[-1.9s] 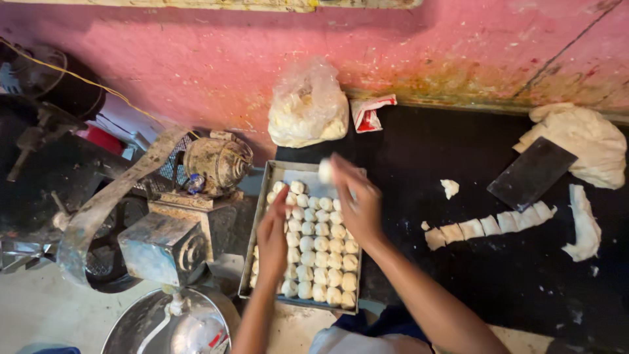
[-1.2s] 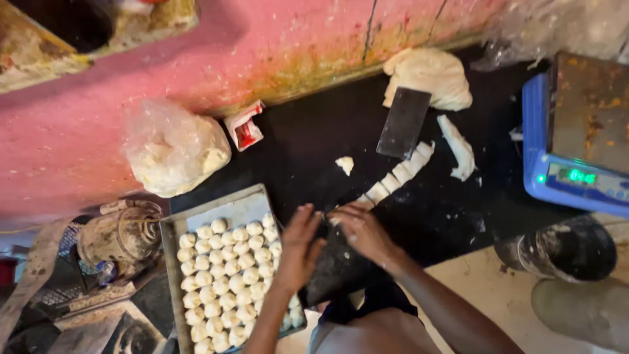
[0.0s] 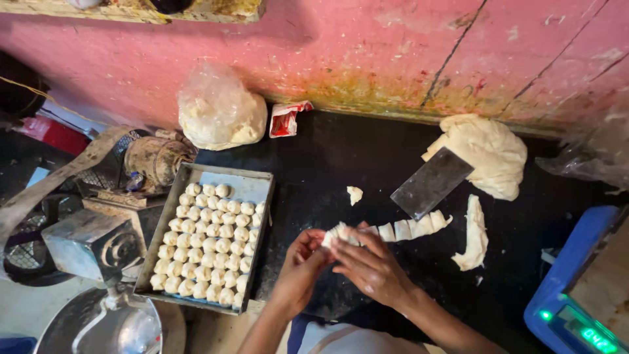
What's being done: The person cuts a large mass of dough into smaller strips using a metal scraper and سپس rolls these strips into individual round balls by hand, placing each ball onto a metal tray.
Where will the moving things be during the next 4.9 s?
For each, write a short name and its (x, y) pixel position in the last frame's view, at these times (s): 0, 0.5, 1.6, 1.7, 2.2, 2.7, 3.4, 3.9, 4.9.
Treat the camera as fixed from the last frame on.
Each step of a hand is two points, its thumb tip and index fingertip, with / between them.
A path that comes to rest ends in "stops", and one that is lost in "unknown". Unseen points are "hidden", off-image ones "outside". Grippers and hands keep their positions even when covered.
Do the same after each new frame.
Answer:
small dough piece: (340, 236) (336, 248) (258, 247) (240, 236) (236, 212) (233, 193) stops
small dough piece: (349, 239) (349, 239) (349, 239) (349, 239) (349, 239) (324, 238) (301, 218) (346, 244) (311, 231)
tiny dough scrap: (354, 195) (354, 195) (354, 195) (354, 195) (354, 195) (354, 195) (330, 220) (335, 236) (335, 236)
left hand: (325, 251)/(325, 235) (333, 270)/(339, 253) (261, 247)/(274, 238) (239, 239)/(253, 229) (210, 208)/(210, 190) (324, 241)/(326, 227) (309, 225)/(304, 216) (345, 254)/(346, 234) (315, 244)/(314, 229)
right hand: (341, 270)/(337, 254) (343, 251)/(339, 240) (259, 248)/(253, 242) (246, 242)/(243, 224) (256, 236)/(255, 231) (330, 239)/(334, 221) (337, 231)/(332, 222) (357, 249)/(362, 218) (341, 266)/(344, 241)

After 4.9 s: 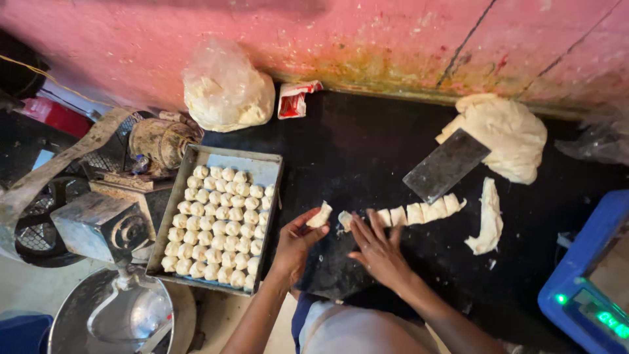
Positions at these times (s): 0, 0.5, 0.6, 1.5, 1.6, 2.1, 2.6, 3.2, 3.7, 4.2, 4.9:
small dough piece: (319, 215) (301, 226) (296, 232) (255, 184) (252, 180) stops
small dough piece: (383, 217) (383, 217) (383, 217) (383, 217) (383, 217) (334, 209) (349, 230) (348, 234) (343, 237) (308, 239) (282, 199)
tiny dough scrap: (345, 220) (345, 220) (345, 220) (345, 220) (345, 220) (357, 226) hidden hidden hidden hidden hidden
left hand: (324, 228)/(323, 213) (298, 232)/(304, 215) (291, 233)/(301, 219) (221, 195)/(223, 176) (224, 198)/(225, 178) (329, 214)/(334, 205) (351, 245)/(341, 217) (358, 242)/(355, 232) (344, 239)/(339, 229) (314, 242)/(321, 221) (266, 194)/(267, 176)
right hand: (350, 250)/(353, 225) (310, 248)/(304, 236) (298, 251)/(292, 240) (269, 214)/(263, 202) (306, 239)/(299, 224) (356, 223)/(355, 206) (360, 232)/(359, 212) (364, 238)/(359, 228) (352, 241)/(346, 234) (305, 238)/(305, 208) (326, 226)/(322, 215)

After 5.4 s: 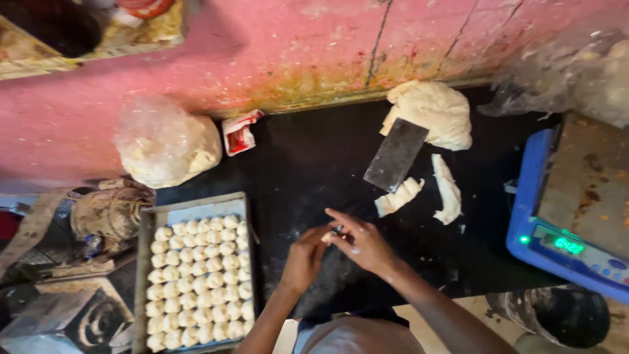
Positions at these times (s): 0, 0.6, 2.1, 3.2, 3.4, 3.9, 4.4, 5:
small dough piece: (328, 237) (312, 254) (300, 269) hidden hidden hidden hidden (241, 216)
small dough piece: (384, 206) (384, 206) (384, 206) (384, 206) (384, 206) (320, 226) (358, 240) (327, 257)
left hand: (321, 244)/(324, 230) (318, 255)/(315, 242) (295, 278)/(293, 256) (231, 232)/(230, 226) (246, 226)/(225, 207) (334, 226)/(329, 216) (357, 239)/(358, 229) (320, 258)/(325, 244)
right hand: (340, 234)/(336, 211) (433, 226)/(432, 212) (301, 278)/(292, 271) (270, 256)/(266, 251) (365, 227)/(361, 218) (440, 214)/(450, 206) (378, 240)/(378, 230) (331, 251)/(322, 236)

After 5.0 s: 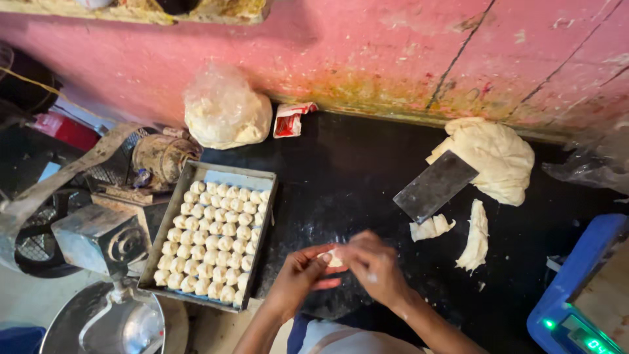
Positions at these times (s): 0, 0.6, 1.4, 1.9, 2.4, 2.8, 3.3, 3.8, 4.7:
small dough piece: (332, 258) (301, 256) (232, 196) (200, 168) stops
small dough piece: (424, 229) (424, 229) (424, 229) (410, 223) (376, 245) (375, 236) (364, 239) (337, 245) hidden
left hand: (325, 257)/(336, 245) (308, 260)/(305, 247) (206, 175)/(201, 152) (293, 219)/(296, 198) (366, 240)/(381, 243) (369, 242)/(370, 231) (363, 245)/(361, 240) (338, 245)/(339, 235) (251, 217)/(260, 200)
right hand: (338, 254)/(334, 236) (311, 256)/(309, 246) (324, 255)/(326, 247) (416, 225)/(413, 216) (381, 254)/(375, 237) (374, 251)/(383, 247) (372, 247)/(369, 236) (342, 288)/(341, 280) (322, 240)/(315, 230)

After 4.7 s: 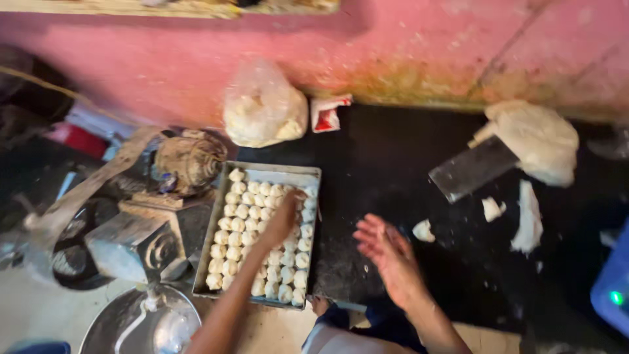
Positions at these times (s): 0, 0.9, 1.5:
small dough piece: (492, 208) (411, 234) (433, 228)
triangular dough scrap: (424, 231) (435, 224) hidden
left hand: (295, 214)/(302, 197) (408, 237)/(417, 223) (431, 224)/(432, 217)
right hand: (382, 232)/(368, 222) (434, 235)/(440, 211) (454, 237)/(459, 211)

